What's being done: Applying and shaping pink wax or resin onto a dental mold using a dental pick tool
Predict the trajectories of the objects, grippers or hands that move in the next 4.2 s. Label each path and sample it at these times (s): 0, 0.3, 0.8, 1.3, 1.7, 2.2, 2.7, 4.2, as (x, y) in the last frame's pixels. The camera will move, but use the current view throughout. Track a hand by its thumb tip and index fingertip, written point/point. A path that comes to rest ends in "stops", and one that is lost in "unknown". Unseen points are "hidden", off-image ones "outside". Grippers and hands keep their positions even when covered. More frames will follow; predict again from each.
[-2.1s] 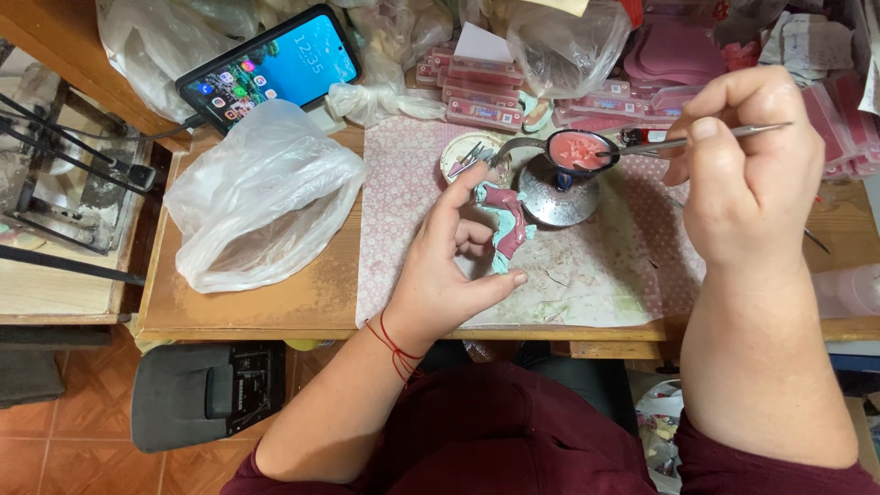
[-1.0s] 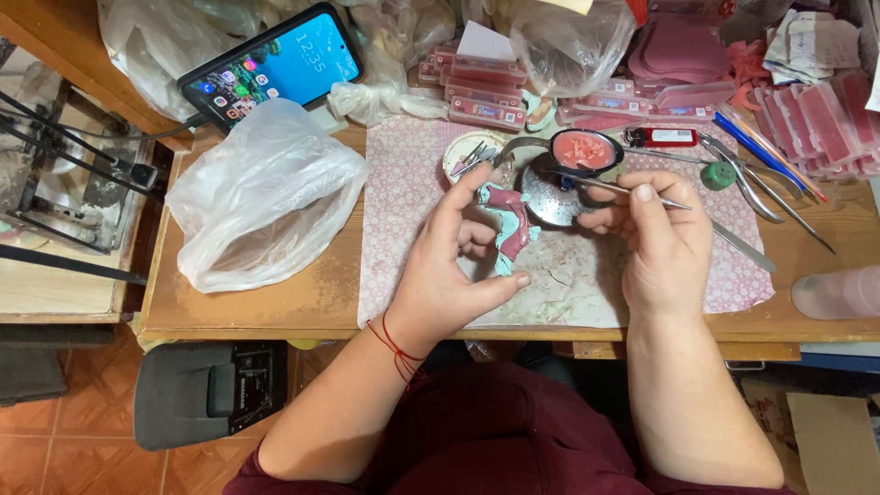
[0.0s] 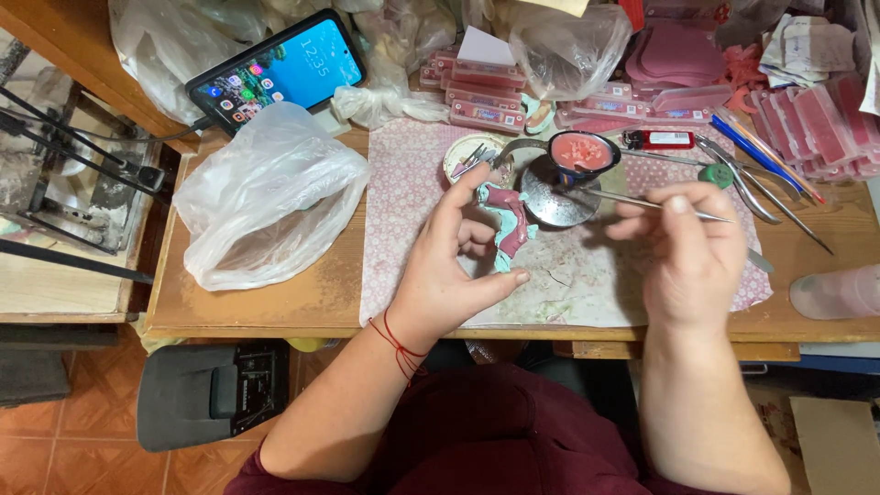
metal dental pick tool: (649, 205) (689, 184) (666, 192) (611, 251) (611, 256) (621, 264) (628, 259) (660, 224)
left hand: (522, 275)/(486, 172) (523, 275)/(486, 172) (520, 275)/(491, 173) (515, 271)/(503, 182) (515, 275)/(506, 183) (518, 274)/(499, 177) (522, 276)/(497, 172) (516, 287)/(502, 178)
right hand: (672, 197)/(659, 201) (728, 182)/(700, 184) (704, 189)/(680, 190) (640, 258)/(624, 249) (639, 270)/(624, 260) (648, 274)/(633, 264) (658, 269)/(642, 259) (685, 218)/(659, 218)

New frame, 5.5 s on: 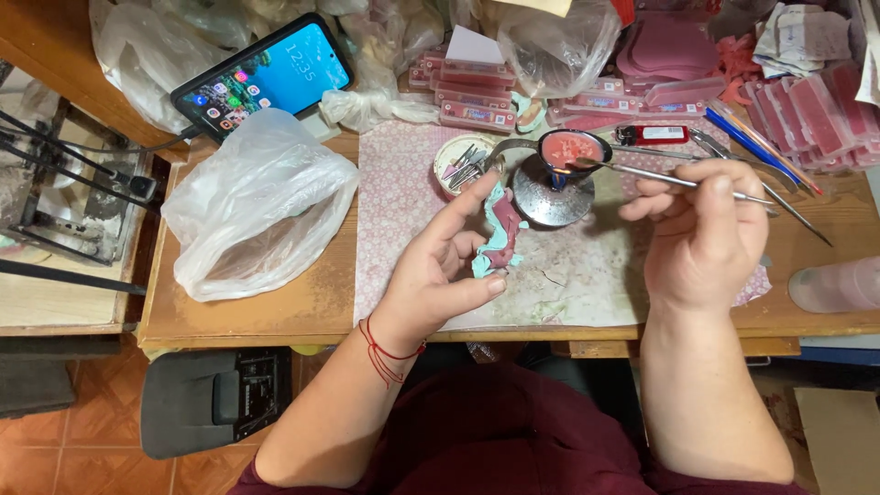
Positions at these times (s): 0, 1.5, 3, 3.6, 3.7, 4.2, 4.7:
teal dental mold with pink wax: (500, 230) (500, 230) (499, 235) (496, 232) (496, 230) (491, 230) (480, 233)
metal dental pick tool: (674, 180) (624, 243) (612, 252) (690, 187) (698, 186) (729, 176) (695, 159)
left hand: (505, 284)/(491, 178) (506, 285)/(494, 183) (501, 277)/(497, 196) (499, 277)/(493, 190) (496, 273)/(491, 189) (457, 235)/(489, 190) (491, 272)/(474, 181)
right hand: (714, 180)/(692, 181) (646, 250)/(626, 239) (629, 257)/(605, 250) (721, 195)/(698, 189) (725, 187)/(705, 185) (771, 193)/(739, 178) (685, 167)/(686, 160)

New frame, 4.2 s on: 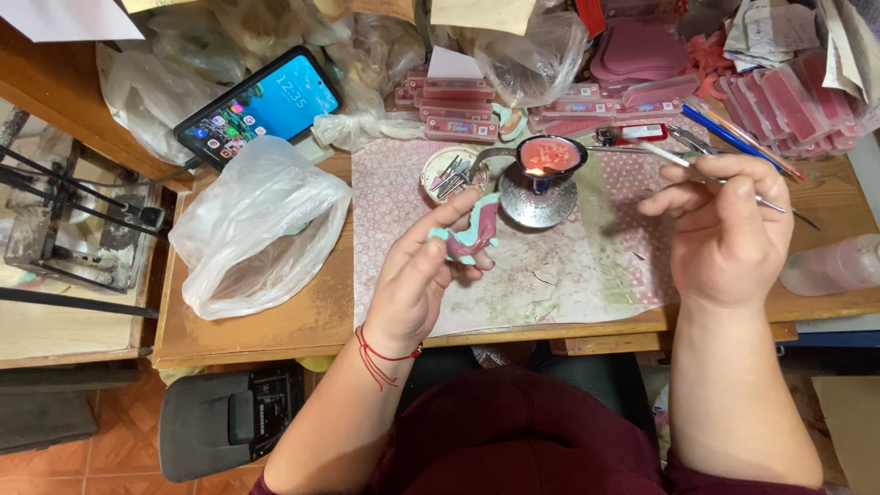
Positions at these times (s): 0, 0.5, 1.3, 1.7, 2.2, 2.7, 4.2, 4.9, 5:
teal dental mold with pink wax: (473, 235) (463, 238) (467, 255) (498, 245) (497, 277) (480, 275) (502, 253) stops
metal dental pick tool: (694, 169) (666, 155) (658, 218) (664, 208) (680, 226) (646, 242) hidden hidden hidden
round metal alcohol burner: (538, 195) (538, 195) (543, 214) (551, 217) (556, 227) stops
left hand: (439, 242)/(470, 198) (476, 275)/(455, 190) (480, 283)/(462, 233) (516, 269)/(499, 235) (512, 303)/(494, 265) (496, 300)/(478, 262) (517, 276)/(498, 241) stops
right hand: (733, 182)/(705, 170) (657, 163)/(658, 156) (649, 216)/(641, 212) (648, 212)/(642, 209) (665, 224)/(661, 205) (651, 243)/(649, 230) (579, 270)/(592, 258) (581, 268)/(588, 256) (580, 269)/(589, 249)

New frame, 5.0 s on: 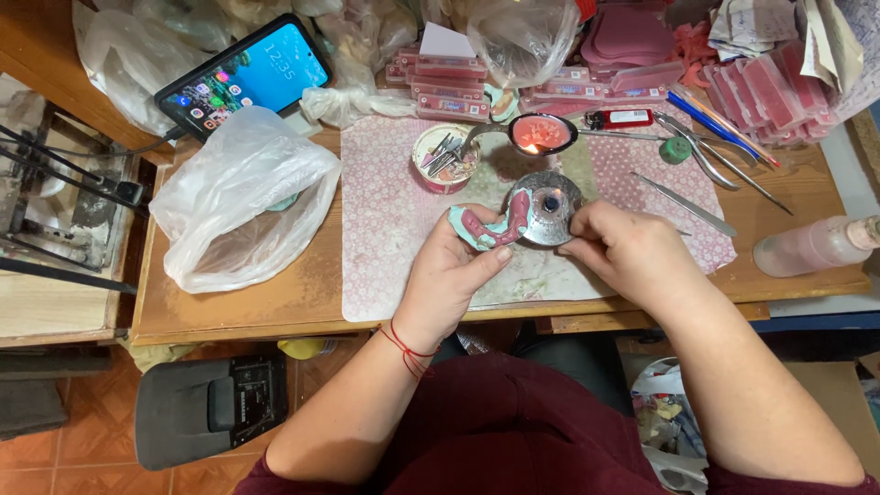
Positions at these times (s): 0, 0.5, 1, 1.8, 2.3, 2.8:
teal dental mold with pink wax: (494, 230) (493, 230) (493, 230) (492, 230) (469, 240) (472, 242)
left hand: (506, 251)/(488, 217) (507, 251)/(489, 217) (507, 251)/(489, 217) (506, 251)/(489, 218) (488, 263)/(466, 234) (489, 265)/(469, 233)
right hand: (569, 249)/(578, 229) (570, 244)/(565, 224) (568, 249)/(573, 234) (574, 241)/(587, 236) (589, 140)/(618, 141) (577, 107)/(551, 91)

